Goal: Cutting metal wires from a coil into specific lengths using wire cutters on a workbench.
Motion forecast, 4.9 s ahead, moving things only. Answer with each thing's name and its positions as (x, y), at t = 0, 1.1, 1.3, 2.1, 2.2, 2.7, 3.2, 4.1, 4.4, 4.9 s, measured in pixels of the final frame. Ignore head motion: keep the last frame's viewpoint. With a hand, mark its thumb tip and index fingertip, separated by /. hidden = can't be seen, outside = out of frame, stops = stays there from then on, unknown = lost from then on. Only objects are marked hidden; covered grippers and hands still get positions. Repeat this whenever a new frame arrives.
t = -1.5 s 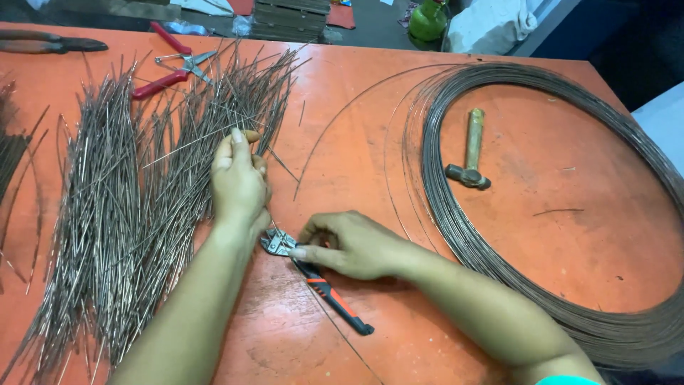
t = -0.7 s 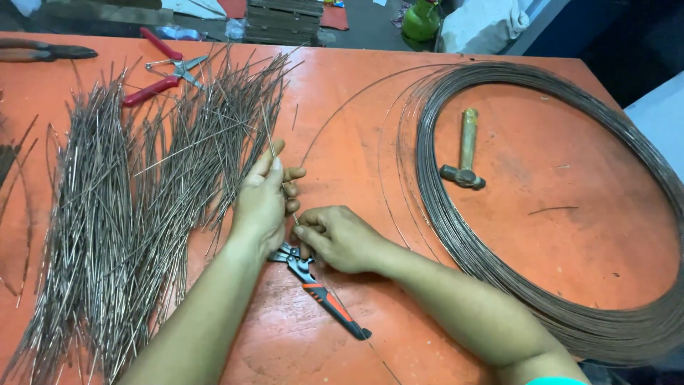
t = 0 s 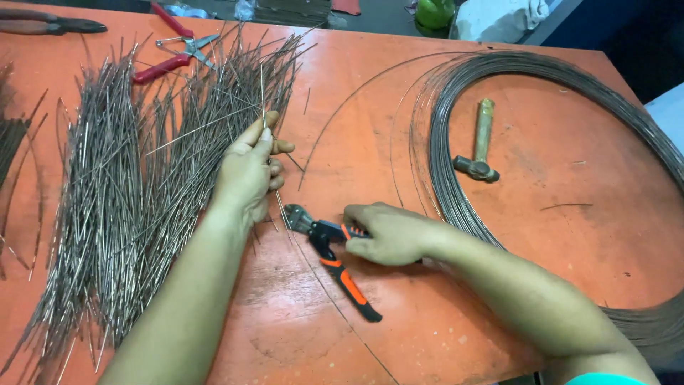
black and orange wire cutters: (335, 244) (371, 218) (377, 211) (358, 233) (360, 233) (351, 235) (347, 235) (338, 237) (342, 235) (361, 141)
short straight wire piece: (268, 147) (262, 138) (262, 139) (251, 130) (251, 130) (243, 127) (253, 130) (246, 129) (236, 128) (311, 179)
long curved wire strand: (296, 244) (290, 234) (291, 235) (285, 233) (287, 234) (282, 232) (283, 232) (279, 238) (325, 312) (339, 220)
left hand: (268, 132)/(273, 113) (260, 121)/(267, 99) (259, 122)/(264, 100) (248, 115)/(254, 92) (248, 113)/(254, 90) (238, 106)/(243, 82) (250, 113)/(258, 89) (241, 112)/(249, 90) (219, 109)/(229, 96) (306, 158)/(317, 148)
right hand: (351, 244)/(351, 235) (365, 250)/(389, 220) (383, 230)/(397, 221) (380, 248)/(371, 243) (383, 249)/(372, 244) (372, 255)/(355, 232) (359, 260)/(344, 241) (351, 258)/(336, 244) (355, 255)/(341, 240) (368, 170)/(367, 159)

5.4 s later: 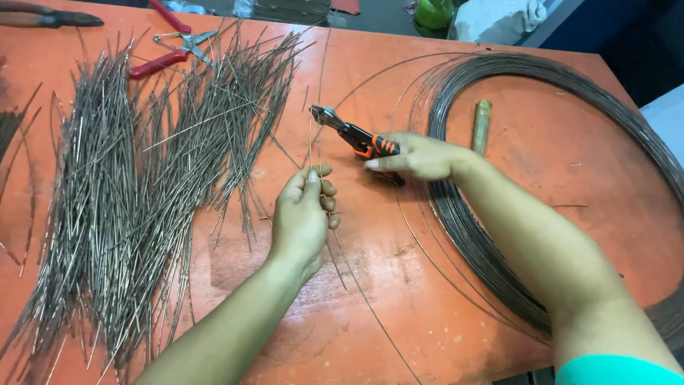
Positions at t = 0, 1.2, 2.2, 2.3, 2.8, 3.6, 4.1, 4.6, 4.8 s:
black and orange wire cutters: (361, 140) (355, 151) (328, 227) (328, 225) (353, 186) (339, 141) (336, 144) stops
short straight wire piece: (317, 199) (273, 177) (224, 139) (224, 138) (216, 137) (296, 206) (291, 213) stops
long curved wire strand: (332, 227) (307, 248) (277, 245) (278, 245) (346, 273) (313, 230) (299, 236) stops
left hand: (313, 175)/(330, 168) (265, 160)/(283, 153) (217, 121)/(235, 113) (214, 120)/(231, 112) (200, 115)/(213, 104) (286, 186)/(300, 181) (285, 189)/(300, 185) stops
right hand: (366, 166)/(362, 161) (361, 181)/(371, 185) (338, 247)/(341, 244) (339, 244)/(338, 241) (362, 207)/(364, 200) (344, 162)/(346, 157) (344, 169)/(341, 160) stops

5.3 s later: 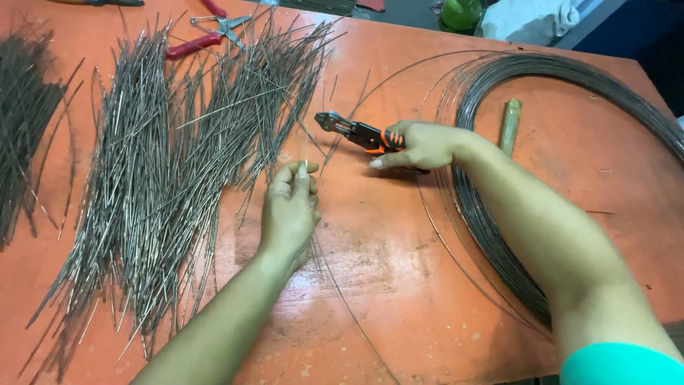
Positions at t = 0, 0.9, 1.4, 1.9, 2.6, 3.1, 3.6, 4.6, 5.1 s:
black and orange wire cutters: (370, 137) (361, 210) (352, 209) (350, 210) (375, 155) (368, 113) (363, 119) (371, 145) (357, 211)
short straight wire piece: (308, 192) (266, 115) (266, 114) (261, 113) (245, 112) (317, 172) (311, 180) (287, 159) (259, 114)
long curved wire strand: (317, 241) (299, 227) (299, 224) (297, 225) (347, 233) (336, 212) (314, 215) (309, 238) (292, 227)
left hand: (303, 170)/(317, 166) (258, 95)/(273, 91) (260, 96)/(274, 92) (257, 96)/(271, 91) (237, 87)/(247, 80) (318, 150)/(328, 146) (309, 153)/(322, 150) (283, 133)/(297, 126) (254, 89)/(270, 83)
right hand: (379, 167)/(386, 163) (376, 230)/(368, 223) (368, 229)/(360, 222) (363, 231)/(355, 222) (383, 178)/(375, 167) (374, 135)/(376, 134) (371, 146)/(366, 135) (380, 168)/(382, 165) (371, 229)/(366, 225)

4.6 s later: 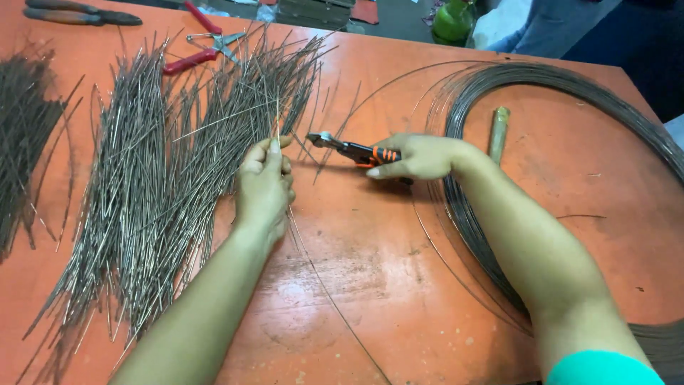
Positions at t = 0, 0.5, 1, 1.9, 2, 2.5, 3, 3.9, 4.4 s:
black and orange wire cutters: (362, 154) (349, 219) (350, 220) (365, 153) (365, 129) (357, 124) (355, 127) (356, 149) (345, 222)
short straight wire piece: (280, 169) (252, 127) (256, 125) (255, 131) (280, 146) (313, 169) (305, 179) (288, 175) (237, 143)
long curved wire strand: (302, 246) (286, 236) (287, 234) (340, 229) (343, 204) (324, 205) (312, 213) (306, 252) (281, 246)
left hand: (275, 144)/(289, 138) (247, 102)/(262, 96) (249, 104)/(265, 98) (247, 108)/(255, 101) (279, 129)/(285, 123) (308, 155)/(319, 152) (300, 155)/(317, 154) (281, 154)/(297, 150) (230, 122)/(244, 114)
right hand: (371, 177)/(373, 173) (362, 236)/(358, 233) (363, 237)/(358, 234) (371, 176)/(366, 161) (373, 154)/(376, 154) (363, 149)/(368, 152) (360, 156)/(362, 148) (364, 173)/(367, 170) (357, 242)/(363, 239)

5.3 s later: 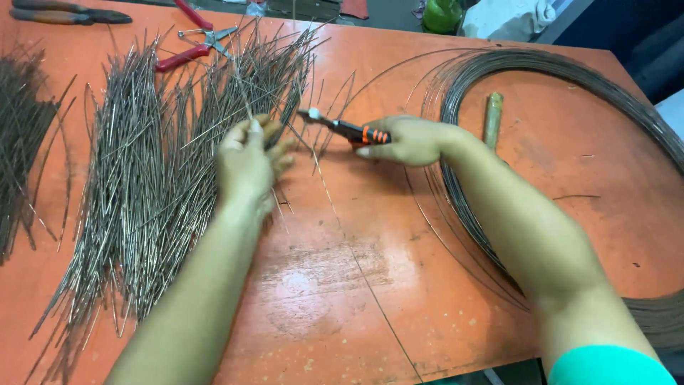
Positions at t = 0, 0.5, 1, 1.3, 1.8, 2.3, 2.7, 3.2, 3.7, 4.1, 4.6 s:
black and orange wire cutters: (354, 133) (351, 113) (349, 117) (344, 120) (353, 153) (339, 206) (338, 211) (336, 196) (344, 114) (344, 112) (338, 119)
short straight wire piece: (259, 145) (302, 169) (299, 170) (297, 173) (260, 145) (234, 129) (239, 129) (228, 126) (299, 163) (298, 166) (289, 180)
long curved wire strand: (339, 222) (325, 203) (306, 213) (305, 222) (304, 242) (280, 231) (283, 231) (328, 287) (319, 198) (317, 200) (295, 216)
left hand: (252, 125)/(263, 118) (303, 147)/(316, 145) (293, 149)/(311, 148) (291, 152)/(308, 153) (253, 131)/(268, 124) (225, 110)/(239, 100) (230, 110)/(245, 100) (219, 107)/(230, 96) (297, 137)/(304, 132) (297, 141)/(308, 136) (284, 157)/(297, 150)
right hand: (360, 156)/(358, 145) (357, 137)/(363, 138) (352, 146)/(351, 139) (346, 146)/(350, 141) (359, 173)/(363, 170) (351, 222)/(346, 217) (350, 227)/(353, 225) (348, 213)/(347, 206) (348, 137)/(358, 142) (350, 135)/(358, 138) (345, 150)/(349, 143)

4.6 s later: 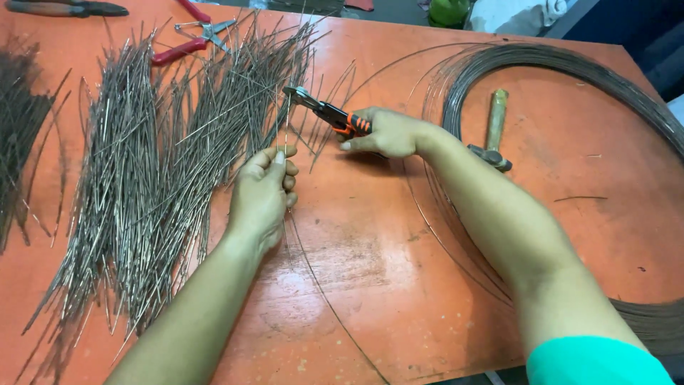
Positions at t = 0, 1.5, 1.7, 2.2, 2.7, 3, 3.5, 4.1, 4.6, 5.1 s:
black and orange wire cutters: (337, 117) (327, 203) (326, 202) (335, 156) (332, 119) (330, 120) (327, 124) (333, 137) (335, 196) (329, 199)
short straight wire piece: (285, 180) (235, 112) (238, 112) (231, 137) (279, 182) (276, 191) (276, 192) (254, 171) (225, 112) (246, 102)
long curved wire strand: (292, 216) (273, 227) (274, 229) (307, 245) (296, 222) (288, 224) (284, 231) (276, 244) (262, 225) (271, 221)
left hand: (281, 156)/(294, 149) (235, 92)/(247, 82) (238, 90)/(252, 80) (225, 111)/(231, 99) (278, 161)/(290, 153) (276, 164)/(289, 158) (274, 169)/(289, 160) (251, 155)/(265, 146) (219, 90)/(237, 78) (244, 76)/(260, 66)
right hand: (343, 148)/(347, 141) (342, 224)/(353, 217) (341, 224)/(349, 217) (343, 177)/(340, 170) (341, 140)/(347, 143) (339, 150)/(346, 145) (335, 152)/(340, 146) (344, 160)/(349, 158) (349, 212)/(348, 212) (343, 220)/(349, 214)

